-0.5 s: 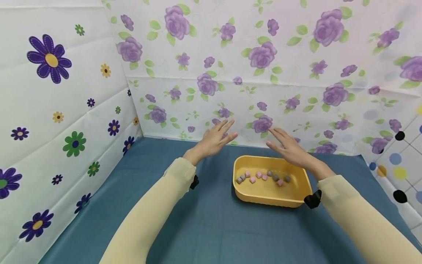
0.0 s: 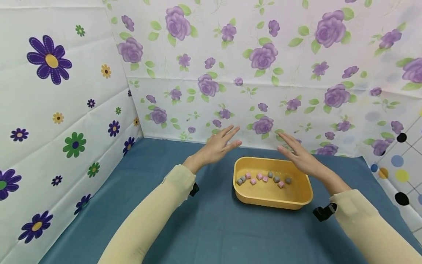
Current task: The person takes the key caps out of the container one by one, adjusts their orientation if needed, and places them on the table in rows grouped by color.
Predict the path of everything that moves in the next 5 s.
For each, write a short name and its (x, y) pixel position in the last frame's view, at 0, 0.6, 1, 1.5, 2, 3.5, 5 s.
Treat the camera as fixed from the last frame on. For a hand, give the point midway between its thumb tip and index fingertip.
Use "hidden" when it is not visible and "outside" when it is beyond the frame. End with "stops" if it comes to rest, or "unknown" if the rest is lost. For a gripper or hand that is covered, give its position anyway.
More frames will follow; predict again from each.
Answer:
right hand: (274, 140) (283, 148) (290, 150) (297, 152) (302, 157) (305, 166) (300, 174)

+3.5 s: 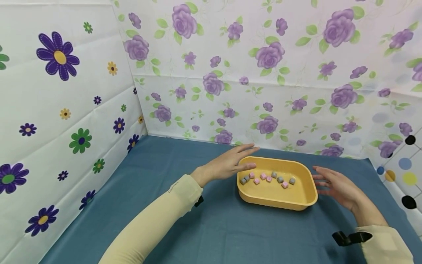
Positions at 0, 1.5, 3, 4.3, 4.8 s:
right hand: (310, 166) (305, 175) stops

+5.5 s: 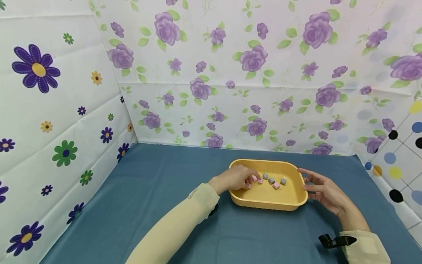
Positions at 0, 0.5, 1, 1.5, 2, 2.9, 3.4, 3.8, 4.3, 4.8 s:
pink key cap: (249, 185) (252, 183) (251, 177) (245, 169) (233, 162) (205, 160) (192, 160) (188, 163) (193, 165) (197, 168)
left hand: (251, 181) (253, 180) (252, 174) (246, 167) (233, 160) (204, 156) (192, 157) (188, 159) (193, 162) (197, 165)

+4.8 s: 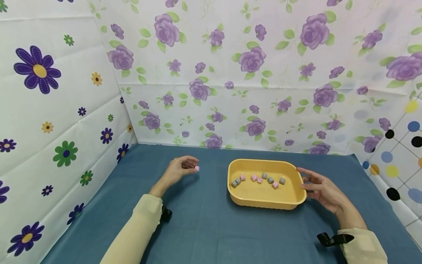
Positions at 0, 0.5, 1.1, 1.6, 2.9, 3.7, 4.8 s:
pink key cap: (197, 168) (201, 171) (204, 175) (204, 178) stops
left hand: (196, 165) (200, 167) (203, 171) (205, 174) (207, 166) (224, 160) (252, 159)

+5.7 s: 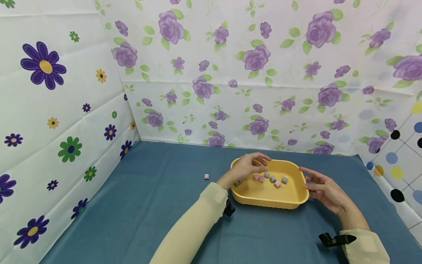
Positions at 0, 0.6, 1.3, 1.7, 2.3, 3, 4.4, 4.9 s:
pink key cap: (262, 179) (262, 179) (262, 179) (262, 179) (263, 183) (265, 180) (265, 169) (262, 167)
left hand: (265, 164) (264, 172) (264, 174) (264, 177) (265, 181) (267, 176) (266, 166) (262, 164)

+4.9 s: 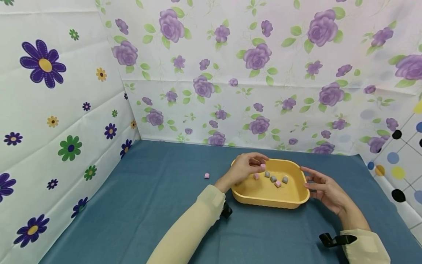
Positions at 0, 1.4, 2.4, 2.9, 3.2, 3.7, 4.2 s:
pink key cap: (263, 166) (244, 160) (219, 158) (207, 161) (200, 163) (197, 167) (196, 173)
left hand: (263, 163) (244, 156) (220, 154) (208, 158) (201, 160) (198, 163) (198, 168)

